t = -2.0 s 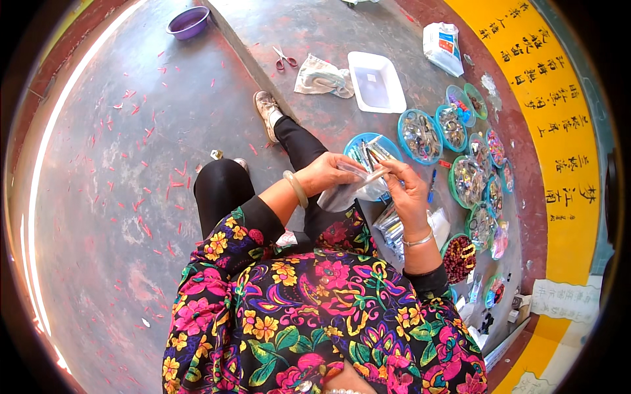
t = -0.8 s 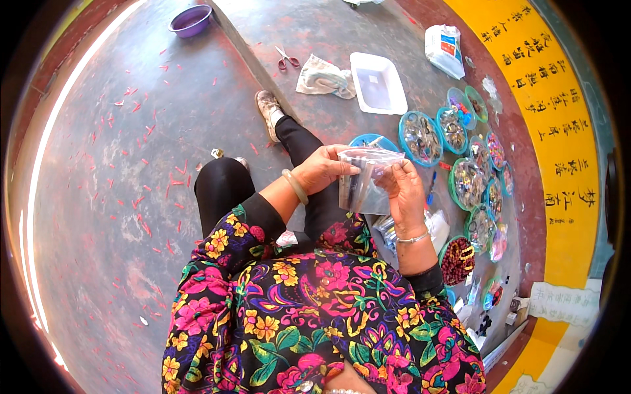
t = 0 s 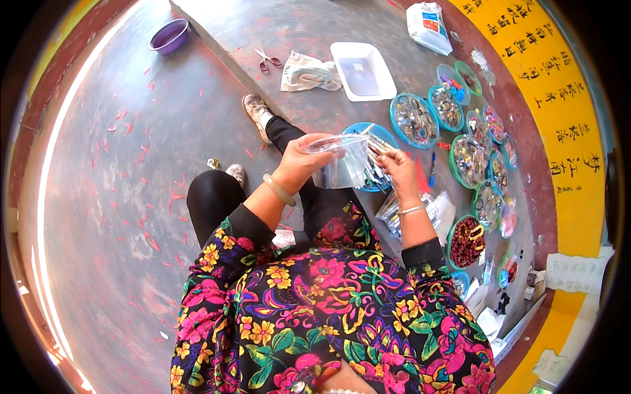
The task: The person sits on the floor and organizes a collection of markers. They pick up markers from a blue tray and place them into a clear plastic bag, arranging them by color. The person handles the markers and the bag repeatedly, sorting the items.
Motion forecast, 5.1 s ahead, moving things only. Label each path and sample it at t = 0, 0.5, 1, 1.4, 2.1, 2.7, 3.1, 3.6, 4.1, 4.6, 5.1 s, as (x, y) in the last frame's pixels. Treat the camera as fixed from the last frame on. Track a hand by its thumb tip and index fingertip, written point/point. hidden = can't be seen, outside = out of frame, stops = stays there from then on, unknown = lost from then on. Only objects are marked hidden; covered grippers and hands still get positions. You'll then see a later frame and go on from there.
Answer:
clear plastic zip bag: (339, 163) (338, 159) (341, 159) (342, 166) (343, 168) (347, 174) (349, 178) (350, 179) (350, 179) (349, 180) (343, 179)
pale mint-green marker: hidden hidden (378, 170) (409, 189) (362, 217) (428, 164) (388, 143) (389, 142) (386, 144) (362, 159) hidden
left hand: (335, 155)/(337, 140) (326, 152)/(331, 140) (330, 149)/(333, 138) (335, 154)/(341, 144) (339, 157)/(344, 146) (346, 168)/(352, 154) (351, 171)/(356, 159) (351, 171)/(357, 158) (351, 172)/(358, 160) (350, 168)/(356, 158) (347, 161)/(352, 152)
right hand: (382, 157)/(379, 157) (353, 180)/(359, 178) (393, 168)/(392, 170) (430, 171)/(430, 168) (367, 237)/(357, 233) (444, 160)/(466, 138) (404, 140)/(416, 115) (403, 135)/(415, 112) (399, 134)/(410, 115) (378, 142)/(378, 132) (360, 161)/(362, 149)

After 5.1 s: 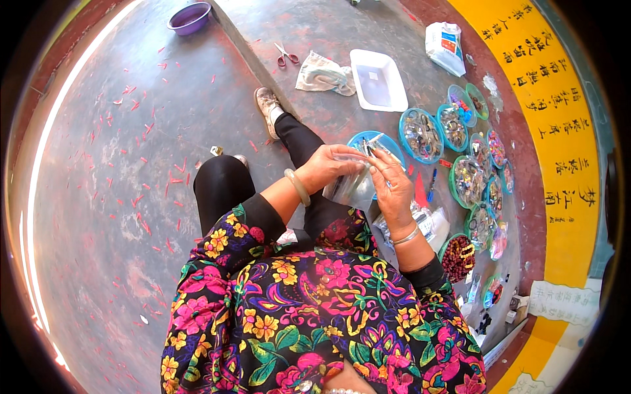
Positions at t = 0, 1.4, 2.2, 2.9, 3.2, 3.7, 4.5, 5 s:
clear plastic zip bag: (352, 183) (343, 162) (348, 168) (352, 174) (351, 175) (352, 175) (355, 181) (354, 180)
dark green marker: hidden (367, 178) (400, 164) (385, 226) (380, 214) (416, 189) (414, 152) (393, 160)
left hand: (359, 166)/(364, 158) (332, 148)/(336, 137) (341, 154)/(346, 144) (350, 160)/(355, 151) (350, 159)/(355, 151) (351, 162)/(355, 153) (357, 175)/(362, 165) (355, 172)/(360, 162)
right hand: (372, 168)/(375, 156) (371, 189)/(374, 186) (422, 185)/(420, 181) (404, 199)/(400, 194) (380, 227)/(374, 219) (415, 190)/(415, 183) (417, 153)/(414, 139) (395, 157)/(396, 150)

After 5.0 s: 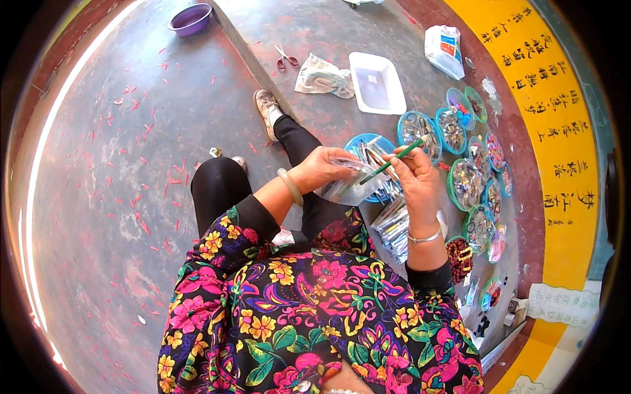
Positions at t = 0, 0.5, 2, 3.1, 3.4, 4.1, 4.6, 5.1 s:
clear plastic zip bag: (352, 182) (350, 179) (346, 163) (349, 184) (350, 184) (347, 188) (353, 191) (363, 192)
dark green marker: (390, 162) (354, 181) (357, 166) (353, 184) (353, 185) hidden hidden hidden
left hand: (353, 174)/(358, 164) (354, 173)/(358, 165) (335, 142)/(348, 130) (347, 177)/(353, 166) (347, 179)/(355, 167) (347, 180)/(358, 167) (356, 181)/(360, 172) (355, 190)/(361, 180)
right hand: (393, 159)/(394, 152) (386, 167)/(389, 152) (366, 192)/(367, 191) (372, 187)/(378, 172) (374, 186)/(378, 175) (375, 183)/(372, 177) (371, 195)/(364, 185) (388, 192)/(386, 183)

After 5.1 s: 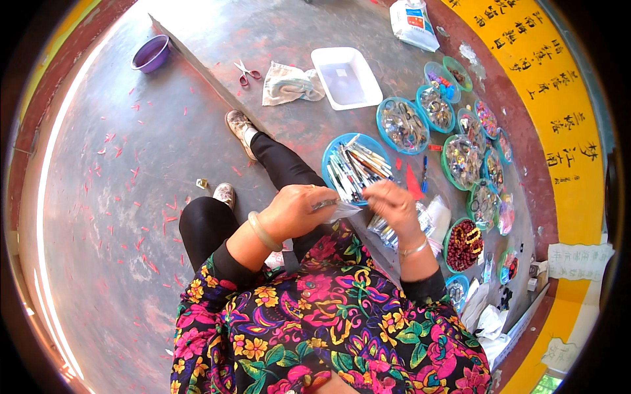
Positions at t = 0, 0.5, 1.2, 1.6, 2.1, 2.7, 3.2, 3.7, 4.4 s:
clear plastic zip bag: (339, 210) (339, 206) (337, 207) (331, 208) (324, 208) (323, 208) (321, 211) stops
cream-white marker: hidden hidden (418, 181) (422, 177) (392, 194) (391, 180) (344, 189) hidden hidden
left hand: (331, 209)/(335, 198) (335, 206)/(340, 193) (334, 203)/(336, 192) (333, 196)/(335, 188) stops
right hand: (369, 202)/(364, 193) (374, 167)/(378, 164) (407, 194)/(402, 185) (420, 195)/(404, 189) (393, 198)/(388, 173) (414, 170)/(435, 147) (357, 184)/(370, 163) (348, 198)/(346, 192) (338, 197)/(341, 188)

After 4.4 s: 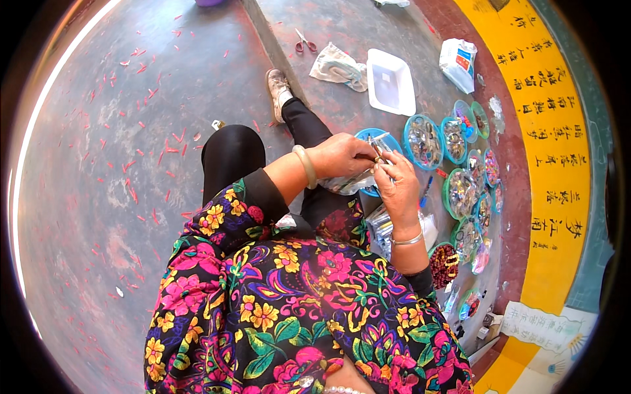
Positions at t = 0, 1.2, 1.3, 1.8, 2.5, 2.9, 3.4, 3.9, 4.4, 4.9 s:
clear plastic zip bag: (350, 180) (350, 182) (351, 181) (357, 180) (363, 181) (362, 181) stops
black and grey marker: hidden hidden hidden hidden hidden (400, 170) (422, 182) (434, 175) (411, 170) hidden
right hand: (375, 170)/(377, 165) (376, 162)/(374, 162) (379, 159)/(372, 161) (408, 168)/(405, 164) (391, 178)/(393, 175) (402, 173)/(402, 168) (421, 186)/(418, 172) (433, 177)/(463, 160) (414, 174)/(438, 157) (386, 176)/(389, 165)

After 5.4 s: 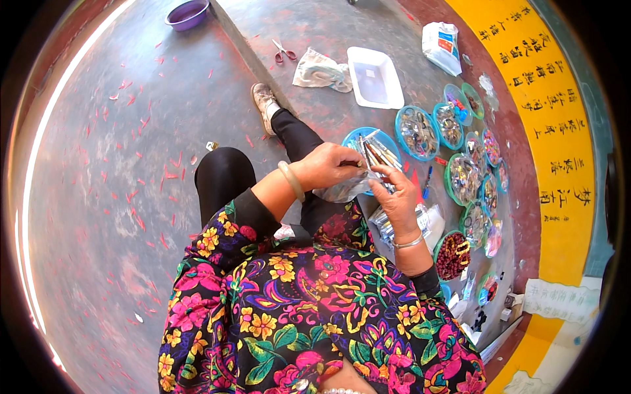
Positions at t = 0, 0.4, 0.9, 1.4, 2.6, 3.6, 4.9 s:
clear plastic zip bag: (349, 184) (349, 187) (359, 203) (362, 198) (359, 192) stops
white marker: hidden hidden hidden (388, 161) (444, 180) (412, 187) (372, 185)
left hand: (357, 173)/(362, 167) (353, 189)/(361, 171) (355, 205)/(363, 199) (358, 199)/(363, 194) (358, 191)/(362, 185) (357, 195)/(365, 183) (359, 186)/(366, 179)
right hand: (372, 180)/(375, 169) (368, 185)/(369, 184) (372, 208)/(373, 205) (399, 173)/(400, 169) (439, 181)/(439, 175) (423, 188)/(421, 177) (381, 186)/(385, 175)

